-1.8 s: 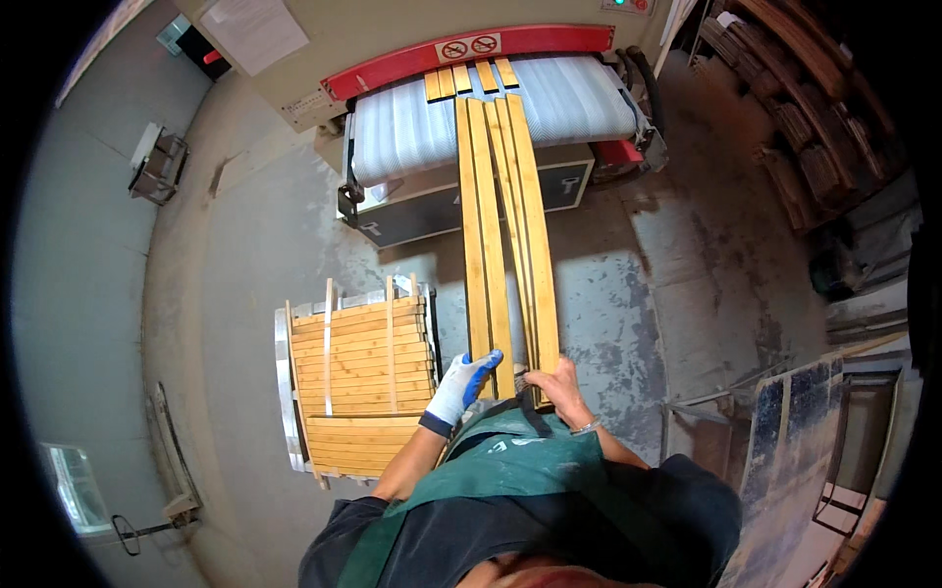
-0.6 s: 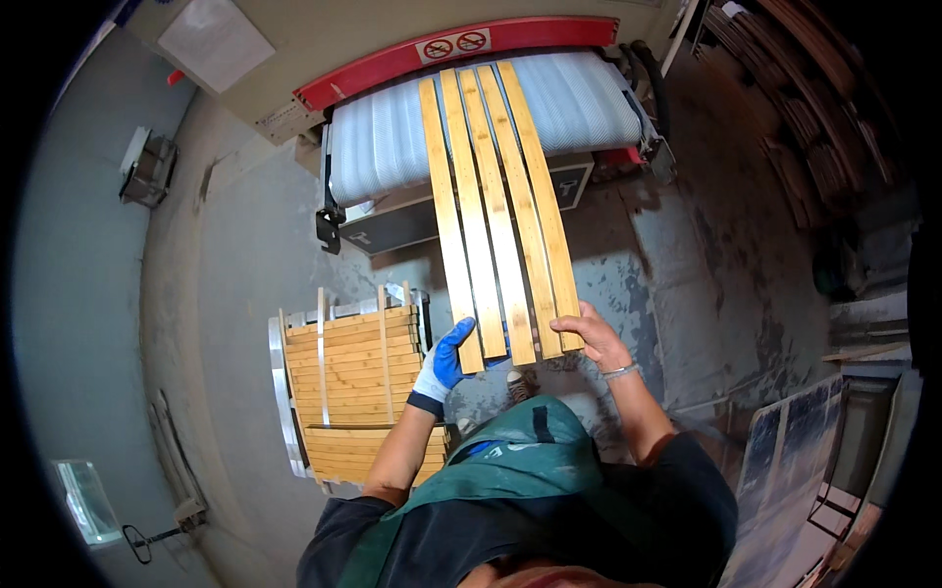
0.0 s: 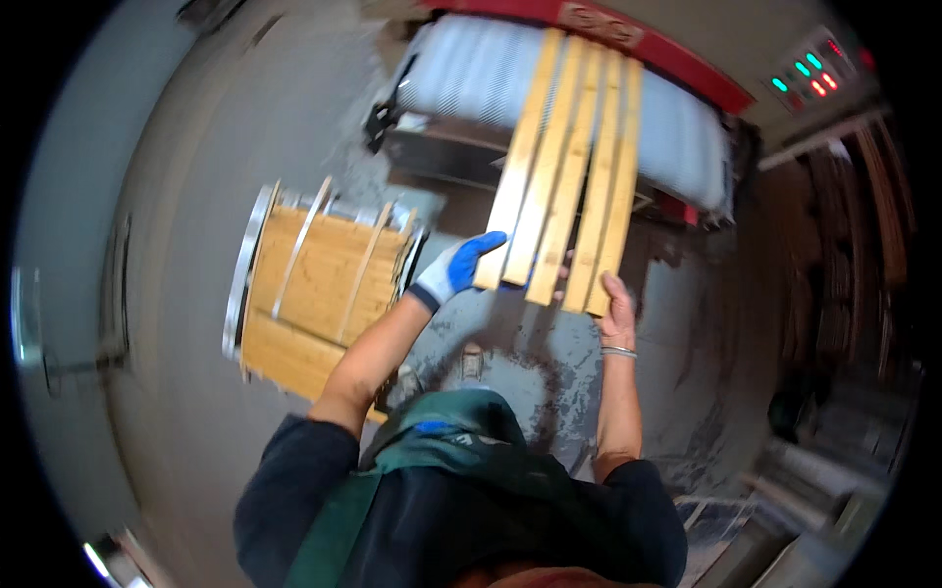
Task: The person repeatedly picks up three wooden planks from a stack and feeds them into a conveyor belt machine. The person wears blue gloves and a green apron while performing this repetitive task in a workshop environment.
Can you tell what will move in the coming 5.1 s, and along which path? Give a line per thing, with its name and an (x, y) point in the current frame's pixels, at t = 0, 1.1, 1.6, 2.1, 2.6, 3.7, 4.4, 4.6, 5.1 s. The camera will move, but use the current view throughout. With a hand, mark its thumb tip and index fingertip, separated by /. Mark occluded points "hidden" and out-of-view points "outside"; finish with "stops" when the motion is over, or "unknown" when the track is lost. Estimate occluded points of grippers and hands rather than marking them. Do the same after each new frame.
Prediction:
bunch of wooden planks: (567, 169) hidden (594, 82) (594, 82) (594, 82) (594, 82) hidden hidden hidden
bunch of wooden planks: hidden (310, 345) (336, 375) (355, 378) (497, 303) (566, 256) (590, 209) (593, 194) (588, 173)
left hand: (500, 234)/(521, 239) (360, 469)/(370, 458) (363, 394)/(387, 389) (371, 366)/(399, 367) (471, 332)/(486, 306) (468, 357)/(477, 344) (491, 294)/(509, 297) (497, 277)/(516, 281) (508, 236)/(526, 237)
right hand: (607, 273)/(584, 252) (375, 367)/(389, 355) (408, 405)/(432, 399) (441, 473)/(462, 447) (450, 443)/(457, 426) (528, 385)/(530, 370) (567, 344)/(563, 314) (576, 324)/(571, 297) (593, 281)/(587, 269)

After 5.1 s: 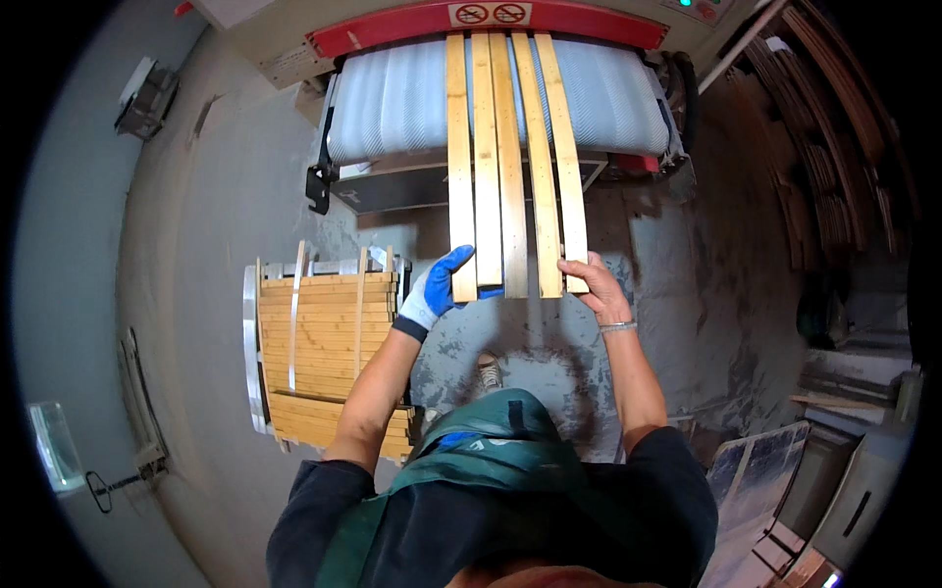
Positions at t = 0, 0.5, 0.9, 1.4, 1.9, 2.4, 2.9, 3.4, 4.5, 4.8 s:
bunch of wooden planks: (514, 165) (474, 155) (474, 155) (474, 155) (474, 155) (474, 155) (474, 155) (474, 155) hidden hidden
bunch of wooden planks: hidden hidden (333, 416) (322, 417) (344, 446) (331, 390) (485, 315) (507, 270) (504, 202) (506, 181)
left hand: (465, 248)/(484, 244) (439, 266)/(469, 255) (426, 467)/(435, 455) (410, 494)/(418, 482) (395, 414)/(415, 406) (398, 384)/(413, 377) (483, 392)/(491, 384) (475, 369)/(470, 382) (446, 307)/(459, 298) (441, 281)/(457, 271)
right hand: (561, 264)/(553, 254) (616, 244)/(596, 245) (463, 381)/(471, 383) (402, 414)/(413, 405) (449, 452)/(479, 438) (480, 471)/(486, 436) (493, 439)/(490, 421) (511, 398)/(513, 391) (528, 329)/(528, 312) (538, 310)/(529, 290)

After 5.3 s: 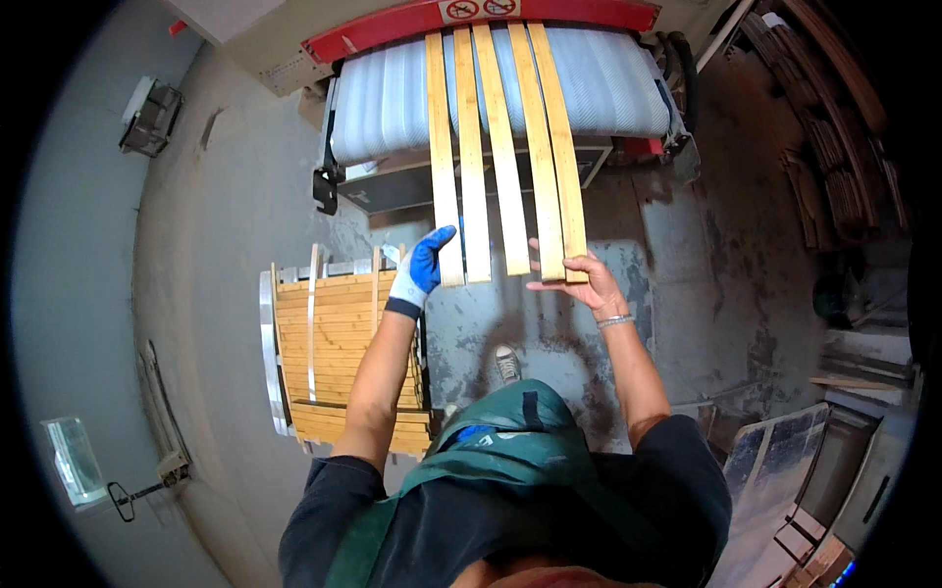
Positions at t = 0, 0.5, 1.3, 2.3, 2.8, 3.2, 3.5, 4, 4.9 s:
bunch of wooden planks: (505, 151) (513, 140) hidden (488, 46) (488, 46) (488, 46) (488, 46) (488, 46) hidden
bunch of yellow and dark wooden planks: hidden hidden (361, 414) (395, 417) (471, 272) (508, 254) (512, 239) (515, 210) (516, 159)
left hand: (451, 231)/(466, 222) (444, 193)/(467, 193) (443, 500)/(448, 490) (407, 409)/(431, 404) (472, 338)/(473, 315) (495, 373)/(500, 374) (486, 358)/(482, 371) (465, 326)/(482, 318) (454, 251)/(479, 245)
right hand: (566, 263)/(549, 230) (598, 203)/(570, 199) (429, 416)/(441, 394) (488, 482)/(506, 451) (492, 441)/(494, 420) (512, 400)/(512, 390) (526, 387)/(527, 375) (548, 349)/(542, 333) (584, 251)/(554, 243)

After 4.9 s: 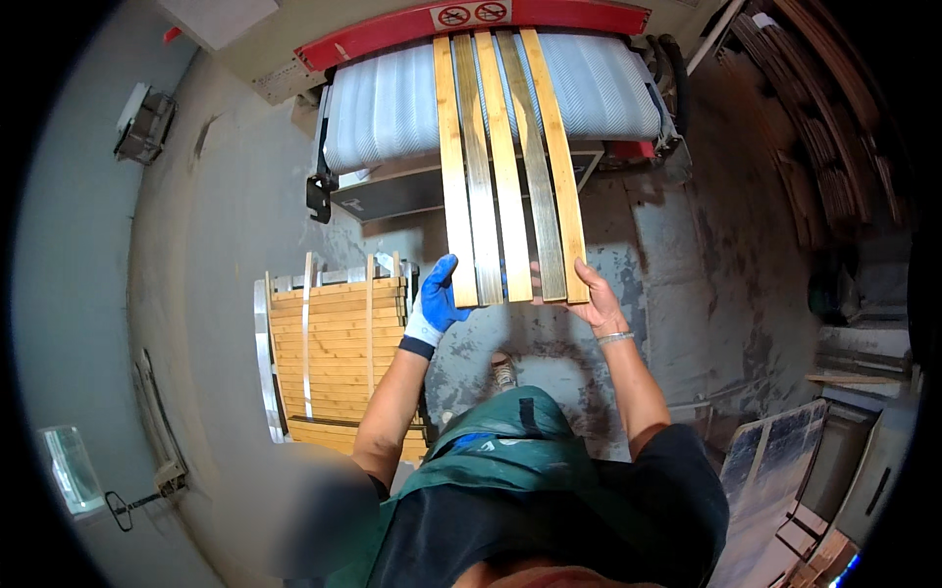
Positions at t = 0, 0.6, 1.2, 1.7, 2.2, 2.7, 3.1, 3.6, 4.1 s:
bunch of yellow and dark wooden planks: (509, 166) (509, 152) (488, 56) stops
bunch of wooden planks: hidden hidden (354, 433) (349, 432) (368, 454) (341, 363) (473, 292) (496, 244) (497, 216)
left hand: (448, 259)/(473, 253) (442, 211)/(473, 204) (434, 482)/(446, 471) (442, 506)/(450, 493) (404, 431)/(416, 417) (377, 369)/(400, 361) (471, 348)/(475, 320) (479, 361)/(472, 375) (452, 328)/(469, 321)
right hand: (578, 257)/(548, 249) (611, 199)/(557, 199) (468, 409)/(480, 402) (428, 431)/(436, 414) (456, 466)/(478, 455) (479, 461)/(483, 420) (488, 431)/(489, 411) (515, 388)/(515, 375) (521, 352)/(524, 334)

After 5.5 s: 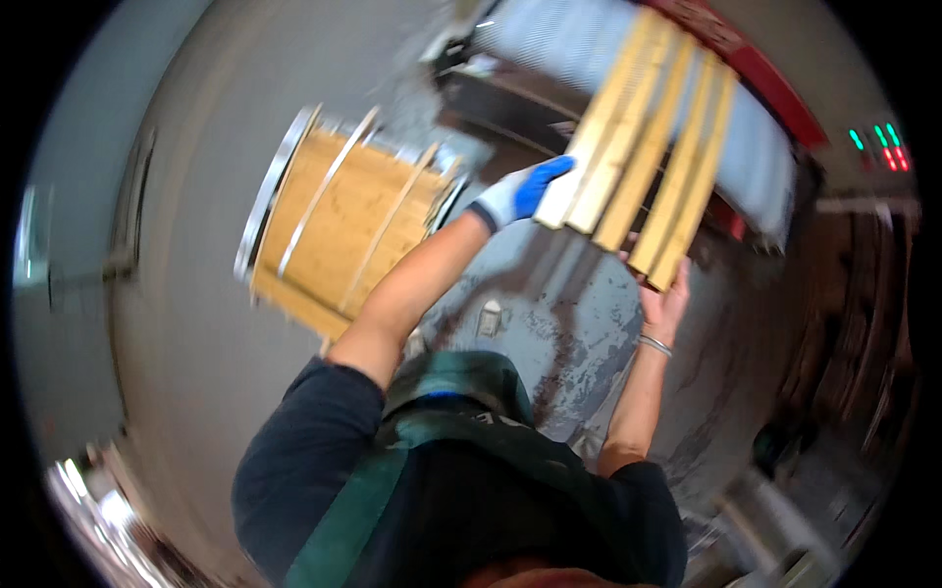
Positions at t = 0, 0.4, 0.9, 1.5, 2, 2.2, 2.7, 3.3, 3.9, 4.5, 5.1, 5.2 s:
bunch of wooden planks: (640, 147) (662, 95) (662, 95) (662, 95) (662, 95) (662, 95) (662, 95) (662, 95) hidden hidden hidden hidden
bunch of wooden planks: hidden (309, 311) (300, 311) (307, 340) (350, 285) (469, 256) (620, 281) (651, 234) (665, 191) (644, 156) (697, 60) (697, 60)
left hand: (566, 162)/(585, 171) (413, 347)/(428, 337) (366, 415)/(378, 407) (361, 330)/(385, 324) (396, 280)/(425, 286) (482, 265)/(493, 245) (509, 354)/(523, 345) (504, 309)/(522, 298) (527, 246)/(541, 250) (555, 192)/(578, 203) (494, 261)/(522, 254) (427, 351)/(442, 340)
right hand: (692, 260)/(666, 233) (528, 311)/(522, 315) (376, 345)/(391, 332) (424, 379)/(443, 374) (452, 417)/(475, 384) (465, 401)/(488, 374) (504, 374)/(509, 359) (556, 345)/(565, 332) (609, 317)/(603, 298) (663, 271)/(637, 250) (646, 291)/(627, 281) (536, 313)/(532, 316)

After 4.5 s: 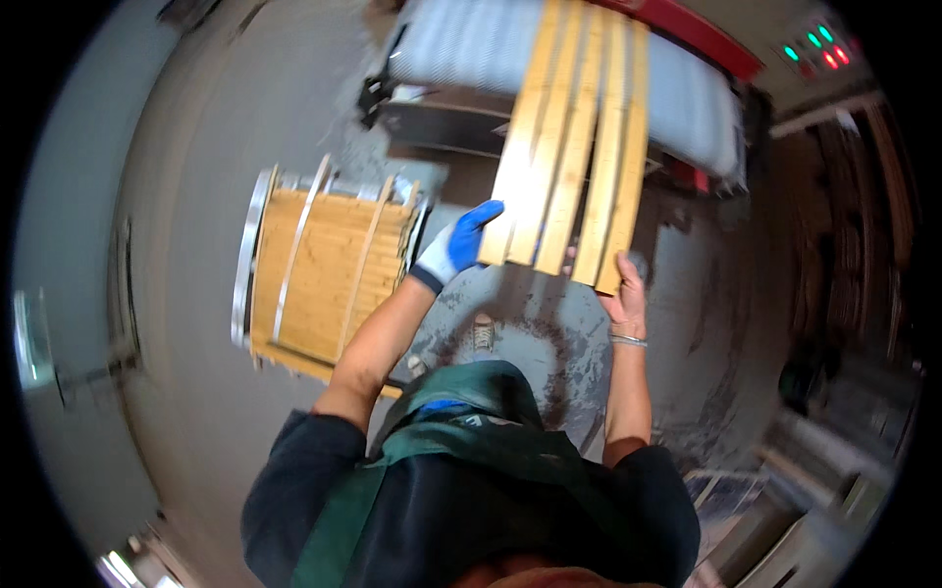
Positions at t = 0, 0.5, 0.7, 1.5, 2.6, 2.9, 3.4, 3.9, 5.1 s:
bunch of wooden planks: (571, 144) (605, 30) (605, 30) (605, 30) (605, 30) (605, 30) (605, 30) (605, 30) hidden
bunch of wooden planks: hidden (314, 381) (314, 381) (311, 390) (501, 292) (546, 275) (577, 246) (597, 218) (580, 156)
left hand: (497, 203)/(524, 206) (460, 281)/(486, 267) (423, 378)/(435, 365) (340, 393)/(355, 381) (474, 303)/(490, 284) (485, 370)/(496, 369) (487, 355)/(484, 344) (489, 303)/(505, 301) (514, 204)/(541, 206)
right hand: (623, 251)/(594, 236) (621, 271)/(600, 266) (522, 318)/(519, 322) (390, 416)/(403, 402) (464, 421)/(469, 397) (487, 395)/(489, 377) (519, 373)/(521, 359) (557, 350)/(557, 323) (644, 255)/(623, 243)

